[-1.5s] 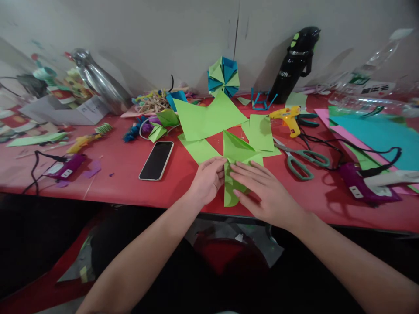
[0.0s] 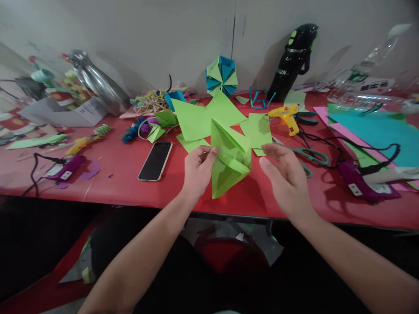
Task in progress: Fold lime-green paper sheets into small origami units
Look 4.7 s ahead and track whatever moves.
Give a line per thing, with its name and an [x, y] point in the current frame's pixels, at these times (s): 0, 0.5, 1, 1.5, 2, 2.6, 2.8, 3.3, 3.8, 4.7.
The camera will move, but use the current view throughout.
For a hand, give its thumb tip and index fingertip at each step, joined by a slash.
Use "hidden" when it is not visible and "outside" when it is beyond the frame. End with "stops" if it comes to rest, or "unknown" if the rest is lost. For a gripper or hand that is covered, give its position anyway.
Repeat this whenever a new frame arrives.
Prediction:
partly folded lime-green origami paper: [229, 160] [235, 158] [238, 159] [232, 160] [224, 156] [237, 156] [242, 154] [248, 165] [251, 167] [237, 148]
left hand: [218, 148]/[214, 157] [223, 149]/[220, 157] [228, 152]/[225, 159] [222, 148]/[219, 155] [215, 143]/[210, 151] [224, 155]/[217, 162] [234, 164]/[233, 166] [254, 183]/[253, 171] [256, 184]/[255, 175] [229, 163]/[227, 159]
right hand: [261, 161]/[262, 148] [245, 170]/[241, 163] [243, 173]/[240, 167] [245, 176]/[250, 181] [253, 162]/[253, 166] [254, 166]/[261, 144] [261, 162]/[260, 142] [272, 160]/[257, 145] [269, 157]/[260, 145] [279, 145]/[262, 141]

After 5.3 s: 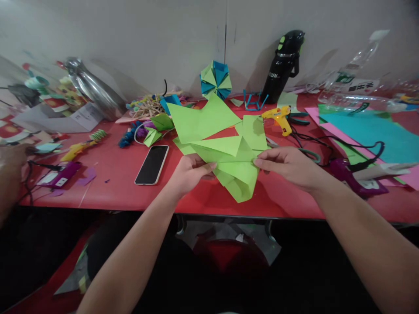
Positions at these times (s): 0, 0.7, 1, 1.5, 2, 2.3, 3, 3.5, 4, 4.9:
partly folded lime-green origami paper: [232, 162] [235, 173] [233, 178] [238, 184] [235, 184] [232, 176] [226, 175] [229, 176] [231, 174] [233, 177]
left hand: [221, 163]/[221, 162] [223, 169]/[223, 170] [221, 173]/[220, 173] [225, 179]/[228, 179] [223, 174]/[225, 172] [222, 165]/[224, 166] [219, 163]/[219, 166] [219, 164]/[224, 161] [223, 164]/[223, 166] [223, 163]/[223, 161]
right hand: [254, 163]/[253, 167] [246, 172]/[247, 177] [249, 178]/[251, 185] [240, 188]/[232, 176] [240, 182]/[232, 177] [237, 176]/[236, 178] [242, 183]/[239, 182] [242, 185]/[240, 184] [237, 179]/[234, 177] [239, 173]/[235, 174]

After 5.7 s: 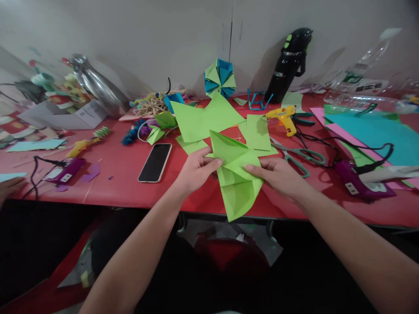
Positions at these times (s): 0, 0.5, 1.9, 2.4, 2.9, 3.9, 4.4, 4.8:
partly folded lime-green origami paper: [236, 174] [239, 170] [245, 179] [244, 181] [252, 182] [243, 183] [239, 178] [257, 181]
left hand: [225, 160]/[225, 154] [220, 159]/[220, 153] [232, 181]/[222, 187] [241, 177]/[233, 186] [245, 186]/[241, 193] [241, 174]/[236, 181] [243, 174]/[244, 176] [236, 180]/[240, 187]
right hand: [247, 165]/[241, 168] [246, 176]/[246, 148] [248, 167]/[251, 152] [251, 168]/[248, 166] [254, 163]/[251, 161] [251, 172]/[239, 163] [244, 178]/[236, 164] [251, 177]/[245, 158]

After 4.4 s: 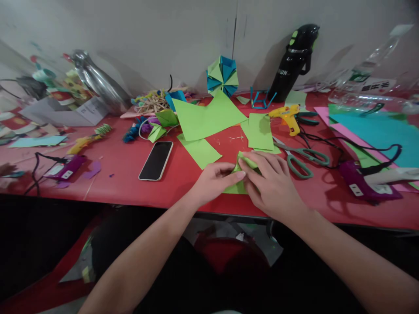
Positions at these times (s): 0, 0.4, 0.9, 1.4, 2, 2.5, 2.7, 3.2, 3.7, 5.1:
partly folded lime-green origami paper: [241, 177] [260, 181] [259, 185] [259, 187] [259, 188] [258, 189] [258, 189] [241, 164] [236, 167] [251, 161]
left hand: [245, 173]/[246, 175] [238, 179]/[243, 187] [244, 178]/[249, 178] [245, 180]/[250, 179] [244, 183]/[251, 181] [243, 182]/[250, 182] [248, 183]/[250, 181] [226, 158]/[225, 159] [225, 157]/[222, 163] [231, 161]/[227, 158]
right hand: [246, 178]/[238, 163] [254, 177]/[248, 157] [254, 179]/[255, 181] [256, 181]/[257, 182] [255, 181]/[254, 183] [255, 181]/[255, 183] [253, 181]/[254, 184] [262, 170]/[258, 155] [255, 161]/[257, 153] [268, 150]/[264, 141]

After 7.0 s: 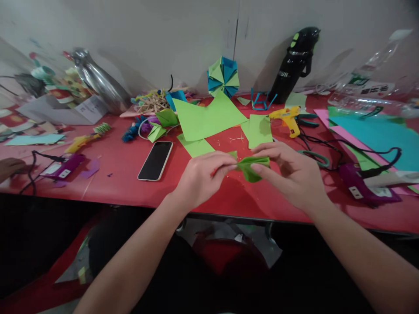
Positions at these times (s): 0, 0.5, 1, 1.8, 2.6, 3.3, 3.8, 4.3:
partly folded lime-green origami paper: [250, 167] [252, 177] stops
left hand: [233, 166]/[238, 166] [234, 173]/[240, 171] [234, 172]/[240, 172] [235, 173]/[242, 172] [237, 173]/[244, 174] [242, 177]/[241, 178] [235, 170]/[235, 174] [234, 170]/[235, 174]
right hand: [256, 168]/[254, 156] [247, 177]/[248, 176] [248, 177]/[249, 174] [247, 178]/[248, 175] [246, 177]/[247, 175] [245, 179]/[246, 177] [258, 165]/[259, 169] [260, 174]/[262, 176]

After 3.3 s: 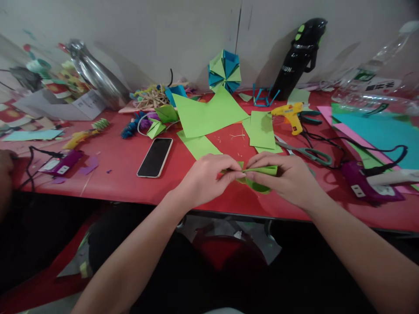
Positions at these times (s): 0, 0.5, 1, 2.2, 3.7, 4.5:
partly folded lime-green origami paper: [255, 177] [251, 173] [253, 175] [245, 179] [235, 161] [241, 167]
left hand: [244, 175]/[242, 176] [237, 167]/[236, 171] [236, 167]/[236, 171] [238, 165]/[233, 168] [224, 153]/[219, 157] [230, 159]/[224, 164]
right hand: [246, 176]/[247, 175] [260, 163]/[260, 166] [261, 172]/[264, 174] [260, 164]/[254, 157] [254, 160]/[256, 154] [260, 152]/[255, 157]

